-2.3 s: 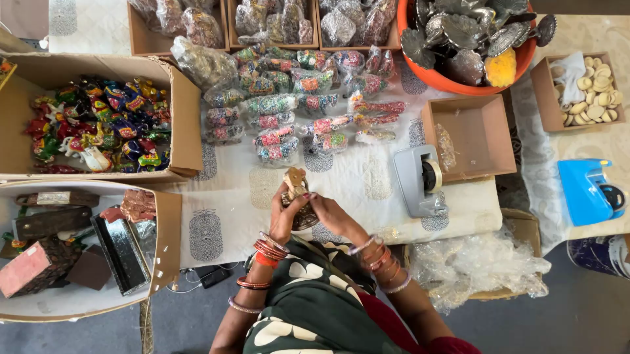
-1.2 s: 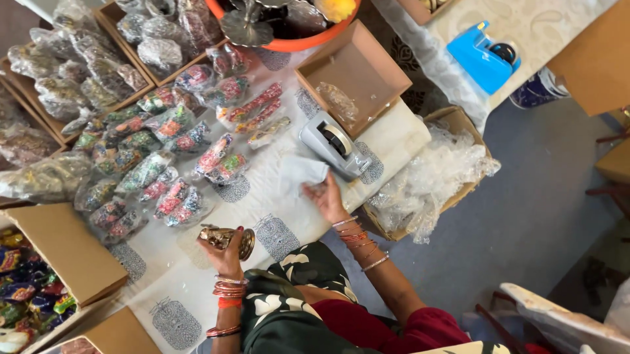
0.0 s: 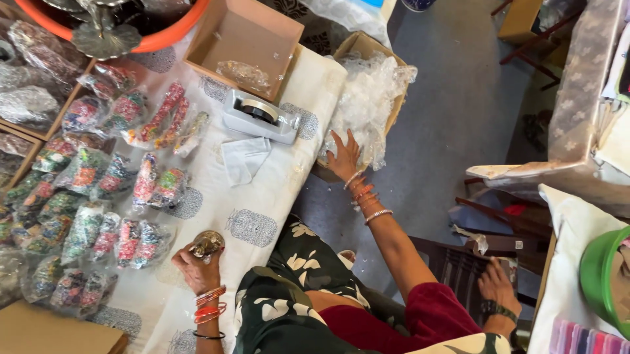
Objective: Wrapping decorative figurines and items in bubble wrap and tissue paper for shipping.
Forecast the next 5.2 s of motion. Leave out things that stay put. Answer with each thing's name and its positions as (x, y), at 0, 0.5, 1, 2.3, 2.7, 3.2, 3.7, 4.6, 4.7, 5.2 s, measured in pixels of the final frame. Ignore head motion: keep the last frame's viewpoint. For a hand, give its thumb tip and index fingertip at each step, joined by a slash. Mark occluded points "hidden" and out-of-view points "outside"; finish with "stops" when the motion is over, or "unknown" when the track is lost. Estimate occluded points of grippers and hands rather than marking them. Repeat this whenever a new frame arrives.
brass figurine: (205, 246) (208, 245) (206, 250) (213, 226) stops
heap of plastic wrap scraps: (368, 103) (362, 101) (369, 109) (368, 101) (373, 83) (372, 89) (365, 90) (369, 106) (369, 106) (369, 99)
left hand: (221, 249)/(191, 244) (222, 249)/(191, 244) (208, 265)/(189, 246) (276, 173)/(279, 164) (355, 140)/(373, 116) (341, 133)/(336, 120) (336, 120)/(322, 100) (333, 178)/(333, 168) (331, 179)/(330, 170) (331, 182)/(330, 173)
right hand: (329, 153)/(332, 131) (361, 134)/(361, 120) (390, 141)/(393, 136) (365, 151)/(373, 139) (351, 158)/(358, 148) (358, 152)/(359, 145) (367, 134)/(374, 135) (355, 137)/(346, 119) (348, 152)/(338, 140) (349, 119)/(344, 109)

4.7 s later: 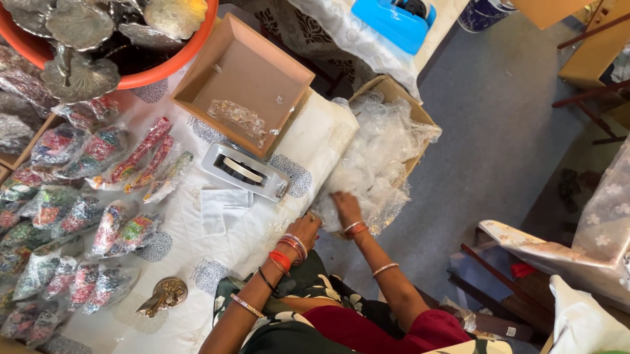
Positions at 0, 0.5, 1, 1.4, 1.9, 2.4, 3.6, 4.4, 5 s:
small bubble wrap piece: hidden hidden hidden hidden hidden hidden (311, 178) (249, 201) (253, 226)
left hand: (316, 235)/(317, 224) (315, 237)/(317, 226) (317, 236)/(317, 226) (317, 232)/(319, 222) (354, 197)/(347, 159) (316, 178)/(314, 169) (290, 180)/(294, 154) (205, 196)/(207, 166) (210, 225)/(211, 222)
right hand: (344, 200)/(335, 185) (350, 169)/(347, 157) (393, 164)/(395, 163) (396, 162)/(401, 159) (372, 190)/(374, 182) (361, 196)/(376, 182) (351, 178)/(353, 157) (370, 199)/(358, 187) (331, 192)/(340, 160)

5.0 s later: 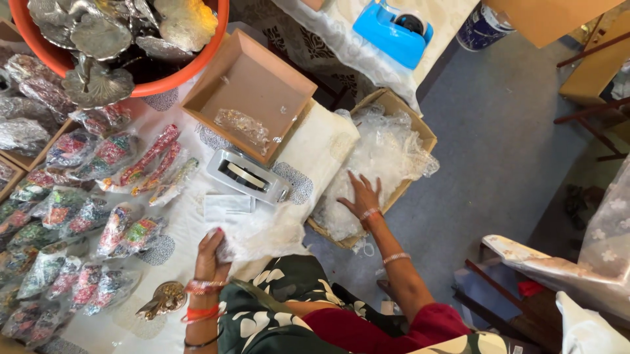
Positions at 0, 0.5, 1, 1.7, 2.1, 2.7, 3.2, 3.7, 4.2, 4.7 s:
small bubble wrap piece: (261, 234) (340, 213) (348, 214) hidden hidden hidden hidden hidden hidden hidden
left hand: (220, 233)/(220, 230) (324, 238)/(329, 226) (334, 250)/(355, 222) (332, 248)/(327, 217) (347, 227)/(331, 187) (340, 185)/(338, 173) (340, 215)/(344, 200) (335, 262)/(340, 226) (335, 259)/(337, 223) (339, 229)/(356, 205)
right hand: (337, 203)/(345, 172) (371, 172)/(377, 161) (373, 172)/(374, 169) (402, 163)/(400, 160) (398, 162)/(387, 155) (384, 182)/(388, 168) (395, 173)/(399, 163) (347, 178)/(355, 171) (345, 173)/(342, 154) (335, 178)/(331, 164)

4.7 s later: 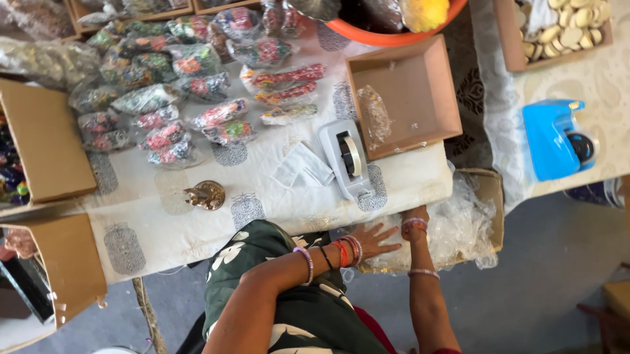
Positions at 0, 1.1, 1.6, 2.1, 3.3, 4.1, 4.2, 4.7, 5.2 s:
heap of plastic wrap scraps: (443, 228) (431, 226) (441, 222) (445, 222) (436, 226) (458, 233) (459, 233) (469, 243) (449, 228)
left hand: (370, 252)/(401, 246) (348, 236)/(358, 227) (410, 251)/(414, 230) (415, 220)/(410, 217) (385, 221)/(376, 205) (413, 267)/(423, 208) (419, 261)/(427, 206) (418, 236)/(428, 190) (436, 189)/(443, 182)
right hand: (399, 210)/(406, 196) (488, 274)/(490, 261) (497, 261)/(496, 246) (462, 258)/(467, 252) (485, 249)/(490, 245) (506, 257)/(507, 243) (502, 252)/(504, 242) (515, 286)/(519, 282) (449, 259)/(455, 261)

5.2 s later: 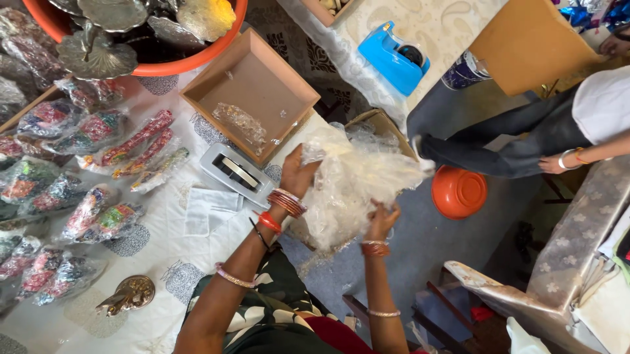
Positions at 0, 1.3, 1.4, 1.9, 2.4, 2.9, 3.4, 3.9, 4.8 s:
clear bubble wrap sheet: (340, 182) (243, 247) (238, 243) (167, 280) (153, 263) (83, 279) (137, 235) (83, 267) (123, 283)
heap of plastic wrap scraps: (362, 179) (376, 196) stops
left hand: (321, 158)/(323, 149) (234, 213)/(240, 197) (224, 233)/(229, 212) (91, 270)/(97, 243) (12, 237)/(3, 213) (36, 256)/(26, 234) (42, 224)/(51, 201) outside/(17, 241) (112, 305)/(120, 299)
right hand: (381, 202)/(389, 199) (293, 202)/(303, 164) (314, 184)/(320, 151) (284, 222)/(267, 204) (316, 238)/(293, 221) (412, 159)/(421, 151) (338, 202)/(338, 190) (357, 192)/(359, 181) (150, 288)/(155, 284)

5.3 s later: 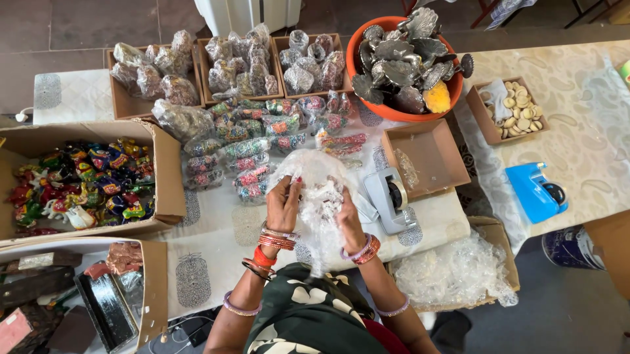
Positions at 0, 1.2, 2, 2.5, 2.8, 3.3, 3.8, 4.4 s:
clear bubble wrap sheet: (313, 197) (275, 194) (325, 231) (325, 211) (298, 198) (287, 195) (297, 212) (291, 218)
left hand: (297, 181)/(301, 187) (253, 171)/(254, 175) (313, 204)/(319, 193) (320, 195)/(350, 166) (266, 183)/(276, 160) (257, 212)/(272, 206) (255, 206)/(257, 207) (271, 231)/(287, 218)
right hand: (344, 213)/(338, 187) (503, 252)/(526, 244) (402, 281)/(410, 276) (374, 239)/(345, 208) (343, 201)/(344, 199) (324, 198)/(322, 190) (338, 206)/(343, 187) (333, 206)/(319, 211)

